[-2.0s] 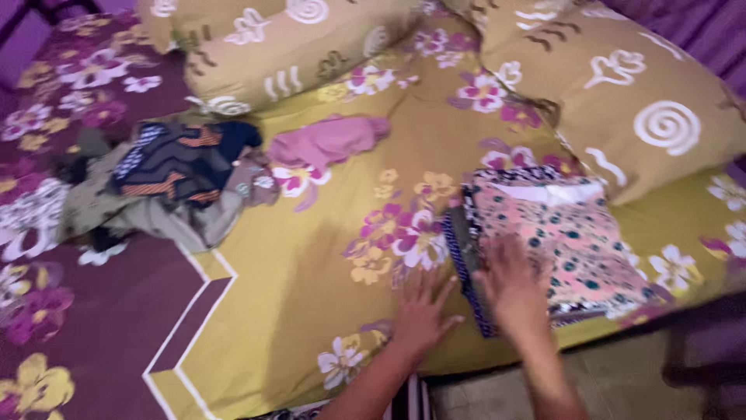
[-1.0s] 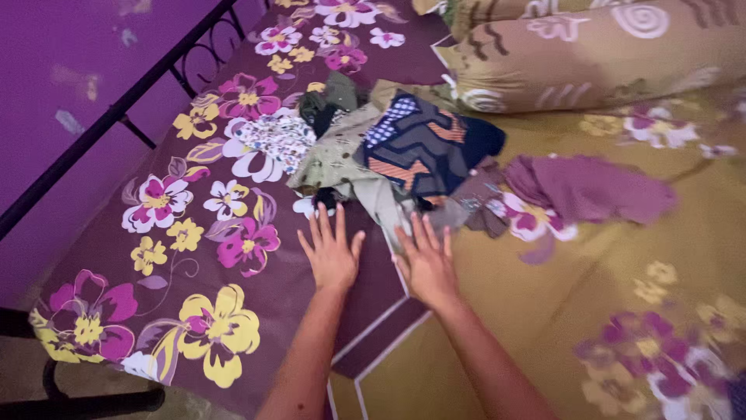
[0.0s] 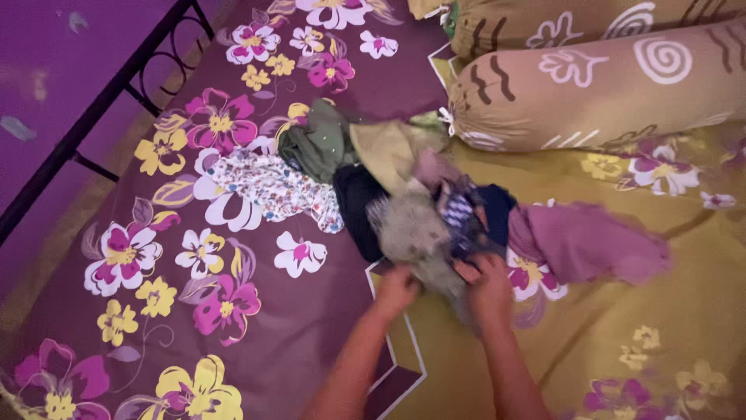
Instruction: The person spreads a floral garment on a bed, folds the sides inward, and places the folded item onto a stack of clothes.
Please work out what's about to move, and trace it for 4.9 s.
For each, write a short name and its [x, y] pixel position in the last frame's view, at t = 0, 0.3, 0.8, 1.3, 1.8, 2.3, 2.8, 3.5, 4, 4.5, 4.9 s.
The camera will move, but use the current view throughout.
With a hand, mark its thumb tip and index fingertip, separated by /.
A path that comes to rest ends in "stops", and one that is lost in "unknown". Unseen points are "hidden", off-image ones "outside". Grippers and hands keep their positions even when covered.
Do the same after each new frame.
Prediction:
white floral garment: [277, 189] [277, 189] [277, 189] [277, 189] [277, 189] [277, 189] [291, 193] [361, 247] [410, 290] outside outside
olive green studded garment: [317, 142] [317, 142] [317, 142] [355, 144] [415, 213] [392, 237] [364, 304] stops
bunch of navy and khaki clothes: [425, 216] [455, 252] [456, 253] [467, 255] [495, 253] [486, 248] [486, 248] [464, 217] [486, 229] [514, 314] [514, 314]
left hand: [417, 282]/[419, 269] [439, 335]/[445, 319] [336, 199]/[322, 162] [368, 199]/[366, 199] [432, 321]/[442, 312] [358, 238]/[335, 217] [296, 219]/[282, 201] [376, 274]/[374, 245] [419, 331]/[429, 299] outside outside/[448, 407]
right hand: [474, 271]/[470, 256] [462, 308]/[463, 263] [430, 272]/[441, 231] [435, 273]/[441, 242] [388, 236]/[393, 206] [364, 223]/[374, 182] [376, 291]/[381, 238] [457, 299]/[452, 245] [457, 309]/[489, 268] outside/[557, 412] outside

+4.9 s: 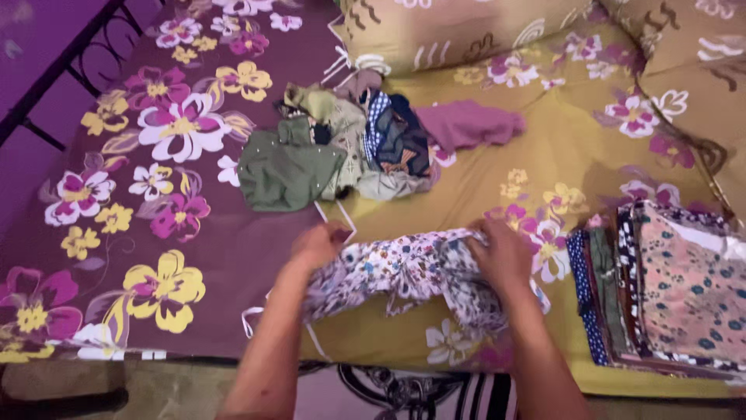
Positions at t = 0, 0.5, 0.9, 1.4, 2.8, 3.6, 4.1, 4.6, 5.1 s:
white floral garment: [408, 271] [410, 274] [407, 293] [398, 310] [403, 231] [388, 271] [387, 266] [336, 279] [328, 275]
left hand: [350, 258]/[355, 244] [355, 311]/[332, 267] [321, 314]/[315, 293] [286, 305]/[270, 274] [309, 221]/[294, 207] [309, 252]/[278, 239] [297, 254]/[287, 235] [247, 239]/[234, 217] [355, 289]/[343, 268]
right hand: [467, 244]/[475, 229] [452, 298]/[454, 278] [501, 293]/[496, 277] [487, 343]/[488, 327] [525, 275]/[527, 260] [500, 278]/[497, 264] [484, 267]/[492, 255] [440, 335]/[451, 329] [406, 295]/[407, 269]

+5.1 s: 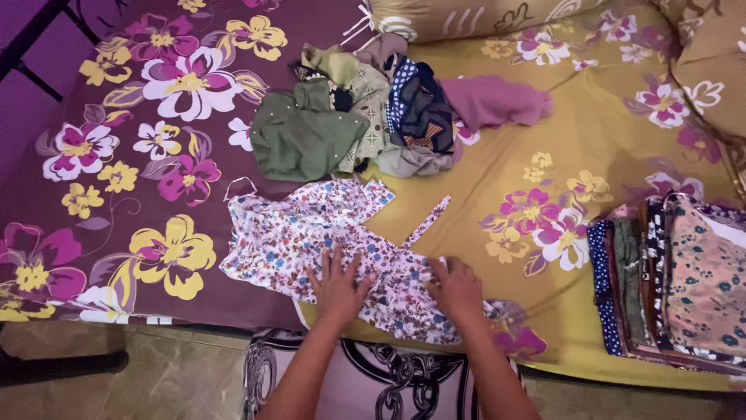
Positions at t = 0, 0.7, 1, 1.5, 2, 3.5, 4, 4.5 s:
left hand: [374, 276]/[360, 253] [378, 283]/[376, 263] [382, 294]/[378, 284] [345, 261]/[351, 257] [339, 270]/[340, 267] [363, 259]/[371, 252] [377, 267]/[382, 249] [377, 265]/[381, 270]
right hand: [426, 285]/[429, 258] [393, 300]/[401, 278] [413, 282]/[412, 272] [432, 249]/[436, 242] [441, 234]/[437, 246] [400, 256]/[398, 236] [385, 269]/[382, 258] [380, 270]/[386, 250]

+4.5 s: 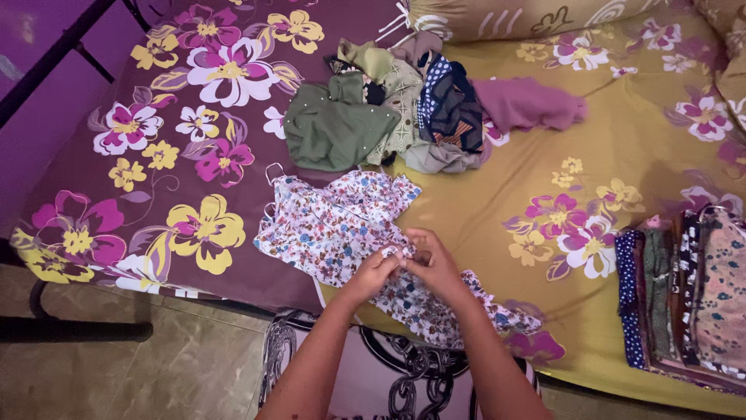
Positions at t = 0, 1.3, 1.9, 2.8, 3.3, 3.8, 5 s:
white floral garment: [373, 251] [371, 249] [373, 252] [373, 252] [376, 254] [382, 258] [437, 227]
left hand: [399, 255]/[403, 261] [392, 268]/[396, 262] [378, 290]/[378, 283] [380, 292]/[373, 271] [371, 265]/[373, 246] [333, 240]/[317, 193] [362, 222]/[359, 204]
right hand: [402, 260]/[409, 241] [406, 262]/[398, 250] [422, 251]/[417, 247] [434, 246]/[431, 240] [443, 280]/[435, 270] [480, 324]/[481, 273] [507, 289]/[527, 247]

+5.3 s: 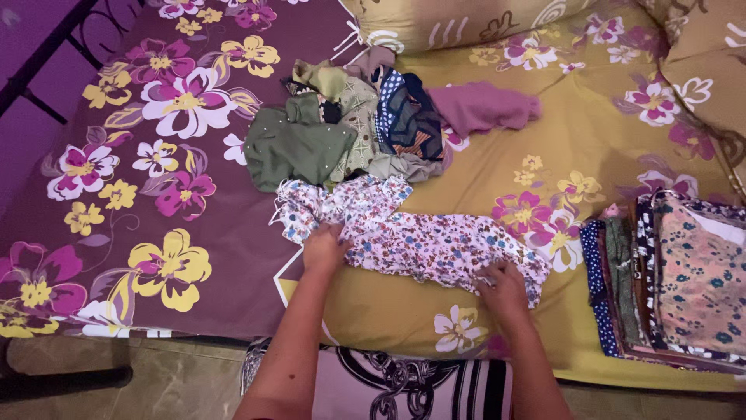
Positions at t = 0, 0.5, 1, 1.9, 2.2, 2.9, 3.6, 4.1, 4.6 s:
white floral garment: [408, 241] [407, 246] [401, 277] [393, 283] [391, 283] [388, 293] [395, 293] [391, 293] [399, 290]
left hand: [351, 244]/[341, 228] [319, 270]/[315, 256] [302, 322]/[301, 302] [257, 293]/[246, 282] [248, 297]/[242, 285] [242, 294]/[233, 282] [314, 268]/[311, 248] [307, 272]/[298, 247] [302, 269]/[301, 253]
right hand: [474, 282]/[479, 272] [485, 280]/[491, 270] [490, 334]/[484, 325] [445, 331]/[454, 296] [444, 333]/[452, 297] [516, 301]/[522, 295] [546, 263]/[544, 258] [436, 288]/[441, 271] [336, 269]/[346, 234]

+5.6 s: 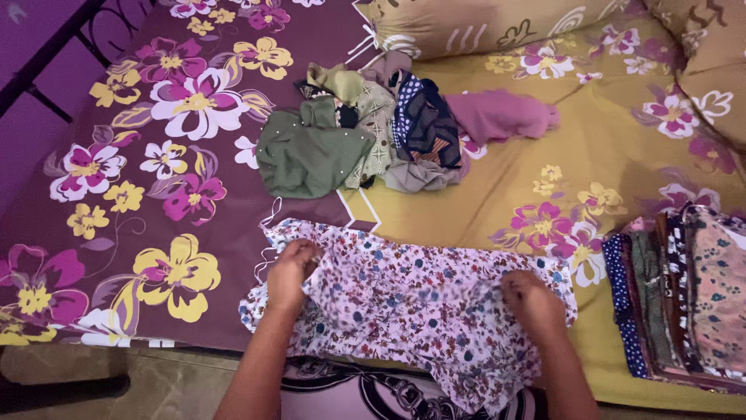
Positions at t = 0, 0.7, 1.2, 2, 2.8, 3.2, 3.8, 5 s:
white floral garment: [414, 309] [412, 270] [408, 278] [411, 284] [414, 290] [417, 290] [424, 285] [409, 304]
left hand: [315, 262]/[323, 252] [337, 195]/[334, 168] [366, 260]/[358, 234] [278, 295]/[256, 293] [360, 256]/[330, 215] [348, 223]/[337, 200] [326, 183]/[323, 181] [292, 250]/[288, 241]
right hand: [501, 292]/[504, 283] [501, 204]/[501, 193] [501, 266]/[511, 245] [548, 317]/[558, 316] [483, 266]/[497, 245] [526, 229]/[557, 205] [545, 227]/[550, 214] [518, 274]/[523, 261]

